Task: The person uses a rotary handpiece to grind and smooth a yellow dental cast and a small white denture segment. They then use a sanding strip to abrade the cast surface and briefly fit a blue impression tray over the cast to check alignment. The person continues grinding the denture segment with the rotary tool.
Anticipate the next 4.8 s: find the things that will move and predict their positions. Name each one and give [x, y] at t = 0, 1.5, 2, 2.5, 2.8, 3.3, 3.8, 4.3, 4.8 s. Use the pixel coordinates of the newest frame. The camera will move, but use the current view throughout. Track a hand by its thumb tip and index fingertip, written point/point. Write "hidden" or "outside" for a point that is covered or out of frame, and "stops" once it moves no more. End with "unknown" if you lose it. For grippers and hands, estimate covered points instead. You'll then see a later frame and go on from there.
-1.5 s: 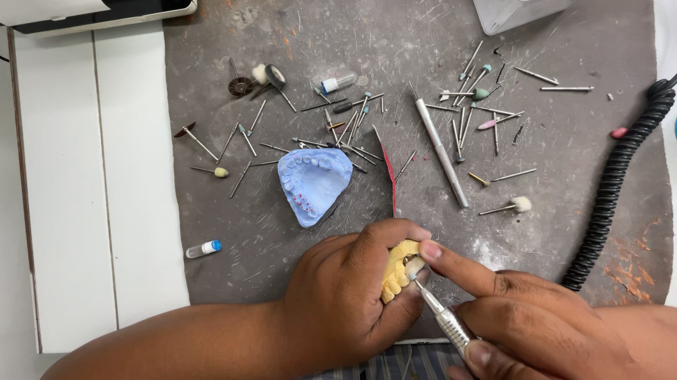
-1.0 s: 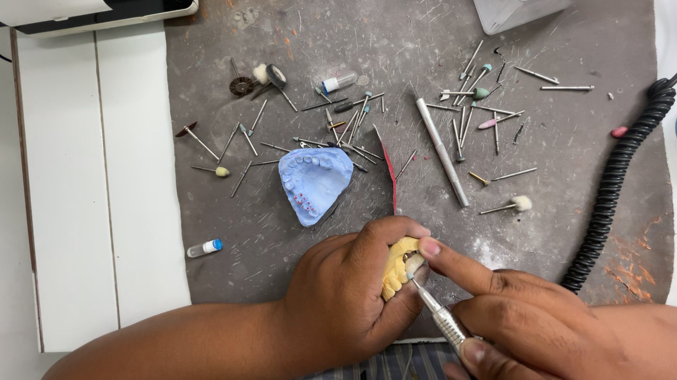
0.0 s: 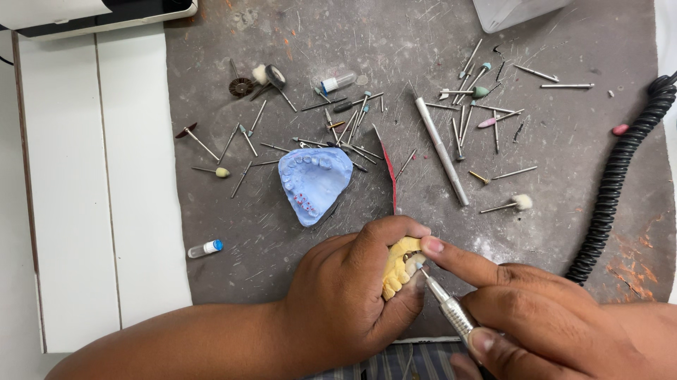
black and silver rotary handpiece: [460, 322] [460, 323] [461, 323] [460, 327] [461, 330] [465, 330] [458, 335] [453, 335] [463, 327]
left hand: [421, 284]/[415, 227] [417, 289]/[420, 224] [417, 280]/[423, 226] [417, 282]/[423, 229] [417, 290]/[422, 235] [417, 299]/[418, 236] stops
right hand: [464, 341]/[482, 340] [482, 340]/[482, 325] [469, 334]/[474, 324] [475, 331]/[486, 326] [469, 337]/[472, 320] [487, 345]/[476, 326] [478, 356]/[476, 327] [479, 345]/[474, 322] [469, 335]/[465, 315]

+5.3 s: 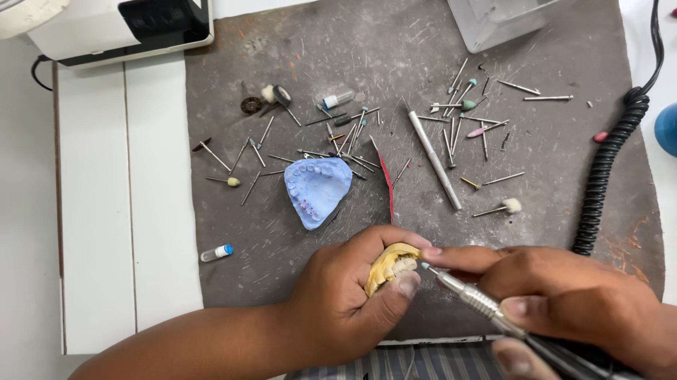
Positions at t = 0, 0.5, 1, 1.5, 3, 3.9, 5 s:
yellow dental cast: [386, 264] [380, 263] [380, 263] [388, 264] [389, 267] [397, 273] [387, 276]
small white denture segment: [405, 265] [399, 262] [399, 261] [405, 263] [404, 262] [408, 268] [418, 285]
black and silver rotary handpiece: [525, 334] [512, 333] [478, 327] [457, 319] [444, 320] [447, 326] [518, 369]
left hand: [411, 281]/[419, 249] [408, 276]/[420, 252] [403, 282]/[419, 249] [411, 280]/[413, 238] [409, 282]/[409, 235] [413, 281]/[406, 235] [413, 310]/[434, 261]
right hand: [503, 302]/[488, 302] [478, 323]/[491, 287] [479, 313]/[468, 309] [469, 342]/[479, 317] [447, 340]/[463, 322] [456, 348]/[480, 337] [422, 318]/[444, 323]

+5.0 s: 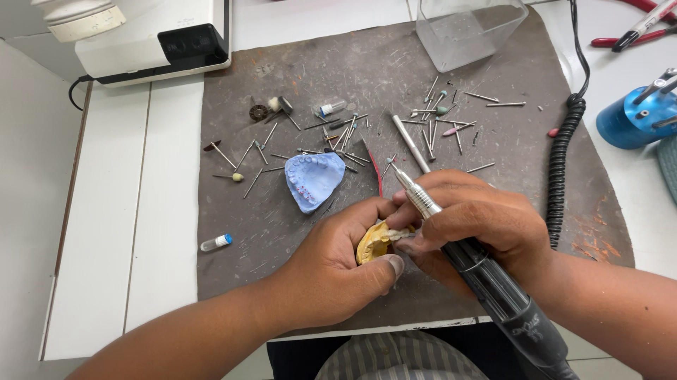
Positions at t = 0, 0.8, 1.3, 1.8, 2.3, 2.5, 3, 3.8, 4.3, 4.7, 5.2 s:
yellow dental cast: [374, 241] [373, 221] [368, 226] [362, 232] [364, 239] [368, 240] [374, 240] [371, 208] [364, 204] [362, 214] [363, 214]
small white denture segment: [400, 234] [398, 225] [398, 224] [398, 223] [412, 187] [411, 191] [405, 204] [398, 196] [394, 187] [393, 192] [381, 198]
black and silver rotary handpiece: [481, 274] [494, 265] [488, 266] [484, 267] [465, 217] [478, 191] [486, 234] [503, 227] [500, 207] [500, 208] [507, 210]
left hand: [397, 265]/[413, 228] [372, 237]/[379, 208] [385, 243]/[392, 221] [374, 239]/[371, 218] [367, 254]/[368, 229] [371, 260]/[375, 232] [372, 248]/[365, 226] [360, 207]/[374, 188] [370, 243]/[375, 168] [373, 256]/[378, 176] [374, 254]/[378, 177]
right hand: [404, 255]/[421, 241] [415, 241]/[439, 224] [411, 242]/[432, 222] [407, 242]/[433, 222] [423, 202]/[430, 180] [434, 186]/[433, 167] [410, 205]/[429, 192] [415, 203]/[438, 182] [416, 199]/[433, 172] [411, 204]/[428, 175] [414, 196]/[427, 177]

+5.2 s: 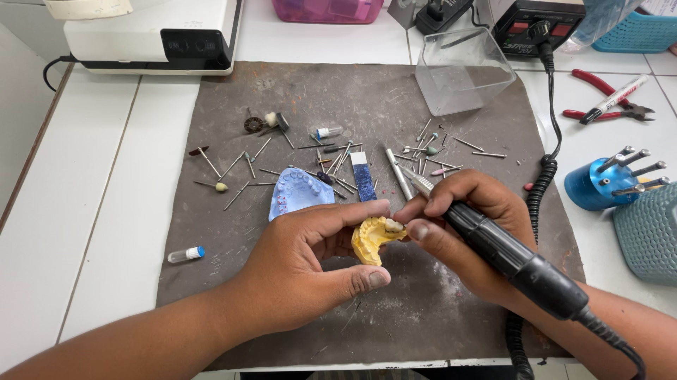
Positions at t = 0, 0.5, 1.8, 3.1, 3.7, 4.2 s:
yellow dental cast: [373, 239] [342, 217] [346, 233] [352, 222] [380, 225] [378, 224]
small white denture segment: [392, 225] [359, 216] [362, 240] [370, 225] [404, 219] [401, 221]
black and silver rotary handpiece: [501, 249] [480, 208] [452, 221] stops
red and dark blue paper strip: [363, 176] [363, 176] [435, 172] [430, 201] [452, 181] [438, 195]
left hand: [384, 278]/[388, 205] [326, 202]/[357, 191] [354, 236]/[375, 212] [359, 235]/[364, 206] [347, 218]/[384, 200] [349, 223]/[378, 210]
right hand: [419, 227]/[433, 211] [473, 196]/[457, 164] [473, 174]/[474, 166] [473, 207]/[477, 199] [484, 194]/[482, 182] [476, 221]/[489, 192]

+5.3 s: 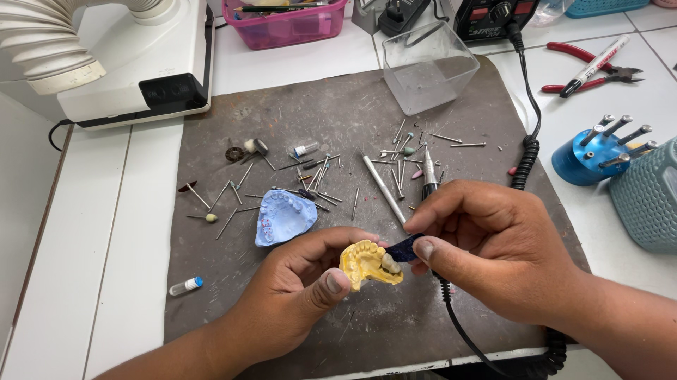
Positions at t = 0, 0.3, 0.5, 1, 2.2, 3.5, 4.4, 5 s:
yellow dental cast: [368, 265] [368, 265] [370, 265] [267, 185] [270, 211] [245, 236] [337, 259] [339, 258]
small white denture segment: [390, 264] [390, 263] [392, 264] [292, 175] [287, 206] [268, 245] [356, 261] [351, 254]
red and dark blue paper strip: [403, 249] [405, 250] [405, 252] [297, 158] [295, 193] [273, 233] [378, 250] [366, 269]
blue dental cast: [285, 216] [285, 216] [285, 216] [285, 216] [435, 142] [423, 223] [411, 220] [379, 257]
left hand: [342, 277]/[375, 245] [343, 278]/[373, 246] [342, 278]/[375, 244] [208, 216]/[272, 156] [220, 224]/[275, 184] [201, 207]/[274, 219] [316, 264]/[348, 238] [328, 276]/[350, 237]
right hand: [426, 246]/[417, 231] [431, 247]/[420, 231] [427, 251]/[415, 233] [404, 250]/[399, 215] [426, 185]/[423, 123] [451, 236]/[411, 172] [451, 227]/[398, 174] [407, 298]/[368, 208]

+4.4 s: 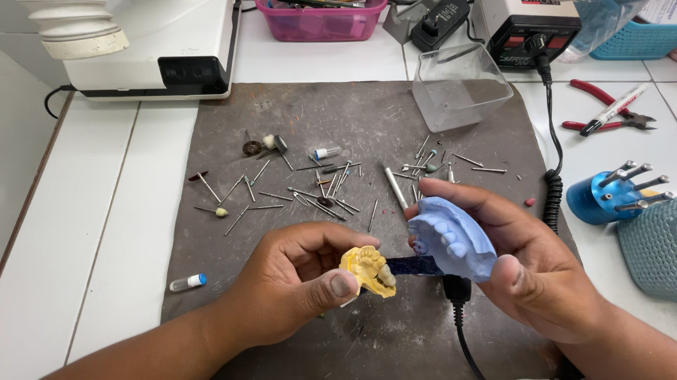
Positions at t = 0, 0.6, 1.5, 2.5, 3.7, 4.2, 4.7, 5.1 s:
yellow dental cast: [366, 271] [369, 270] [362, 283] [365, 301] [376, 308] [368, 276] [374, 256] [390, 262]
red and dark blue paper strip: [410, 266] [398, 285] [336, 276] hidden [362, 342] [371, 316] [387, 294] [406, 304]
blue dental cast: [452, 240] [420, 276] [392, 287] [392, 278] [351, 283] [340, 272] [349, 259] [357, 267]
left hand: [350, 276]/[373, 249] [363, 290]/[377, 248] [375, 328]/[368, 253] [385, 367]/[347, 280] [388, 350]/[357, 261] [383, 321]/[362, 234] [382, 303]/[360, 212] [357, 323]/[355, 208]
right hand: [511, 255]/[433, 189] [465, 326]/[403, 221] [419, 363]/[391, 234] [402, 324]/[388, 253] [400, 320]/[392, 244] [393, 306]/[390, 251] [380, 312]/[389, 250] [403, 316]/[405, 244]

